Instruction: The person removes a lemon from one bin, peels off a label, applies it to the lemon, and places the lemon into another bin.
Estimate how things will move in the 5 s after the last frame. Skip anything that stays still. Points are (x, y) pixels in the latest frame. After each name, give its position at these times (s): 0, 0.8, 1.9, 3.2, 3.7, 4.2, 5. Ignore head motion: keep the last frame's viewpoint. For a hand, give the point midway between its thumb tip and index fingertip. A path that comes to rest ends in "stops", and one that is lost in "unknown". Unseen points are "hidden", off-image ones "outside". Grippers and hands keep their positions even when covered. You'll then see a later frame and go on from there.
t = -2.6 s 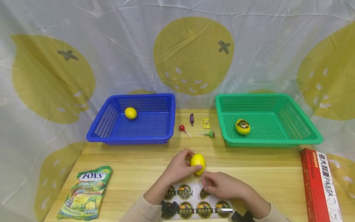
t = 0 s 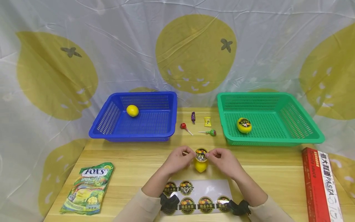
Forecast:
yellow lemon: (201, 163) (201, 163) (204, 151) (206, 156) (197, 161) (199, 159) (208, 152)
round black and gold sticker: (201, 155) (201, 157) (204, 151) (206, 155) (197, 163) (199, 159) (207, 153)
left hand: (192, 157) (192, 159) (194, 154) (196, 155) (199, 152) (193, 146) (200, 153)
right hand: (204, 158) (204, 160) (206, 152) (204, 146) (197, 153) (199, 151) (204, 148)

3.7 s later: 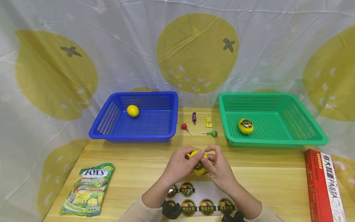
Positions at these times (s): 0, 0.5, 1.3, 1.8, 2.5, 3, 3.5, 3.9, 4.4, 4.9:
yellow lemon: (199, 162) (200, 161) (209, 154) (206, 154) (203, 156) (203, 158) (211, 147) (232, 126) (240, 125) (239, 125)
round black and gold sticker: (199, 165) (200, 161) (209, 154) (207, 155) (203, 155) (202, 157) (211, 146) (233, 125) (240, 124) (239, 124)
left hand: (201, 154) (194, 148) (201, 154) (203, 154) (201, 158) (201, 159) (210, 148) (230, 127) (237, 125) (237, 126)
right hand: (199, 154) (201, 153) (205, 149) (209, 148) (235, 151) (266, 138) stops

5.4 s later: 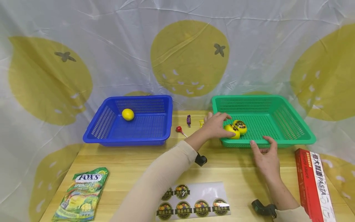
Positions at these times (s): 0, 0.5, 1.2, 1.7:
left hand: (229, 127) (199, 146) (139, 118) (125, 101)
right hand: (257, 139) (253, 138) (178, 138) (161, 126)

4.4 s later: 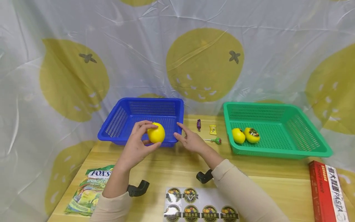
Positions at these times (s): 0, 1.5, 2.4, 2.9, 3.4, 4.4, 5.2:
round black and gold sticker: (190, 195) (190, 195) (190, 195) (190, 195) (190, 195) (200, 185) (203, 165)

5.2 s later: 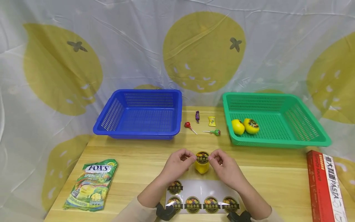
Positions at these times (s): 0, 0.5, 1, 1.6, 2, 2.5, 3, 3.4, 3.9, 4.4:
yellow lemon: (202, 164) (202, 164) (202, 164) (202, 163) (201, 153) (201, 152) (205, 154) (207, 155) (205, 154) (194, 158)
round black and gold sticker: (202, 158) (202, 157) (201, 158) (201, 158) (201, 153) (201, 152) (205, 154) (206, 156) (205, 154) (194, 160)
left hand: (193, 159) (193, 158) (193, 159) (193, 159) (192, 155) (191, 154) (195, 157) (197, 158) (194, 156) (191, 146)
right hand: (205, 161) (205, 157) (204, 159) (204, 159) (204, 154) (204, 153) (200, 148) (201, 148) (204, 143) (195, 154)

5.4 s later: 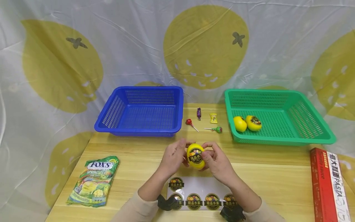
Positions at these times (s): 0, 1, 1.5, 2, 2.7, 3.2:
yellow lemon: (196, 156) (203, 156) (200, 156) (220, 141) (254, 124) (255, 123)
round black and gold sticker: (196, 156) (204, 155) (200, 155) (221, 140) (255, 123) (257, 122)
left hand: (189, 143) (202, 157) (199, 157) (218, 142) (251, 126) (251, 127)
right hand: (197, 150) (204, 148) (241, 144) (272, 135) stops

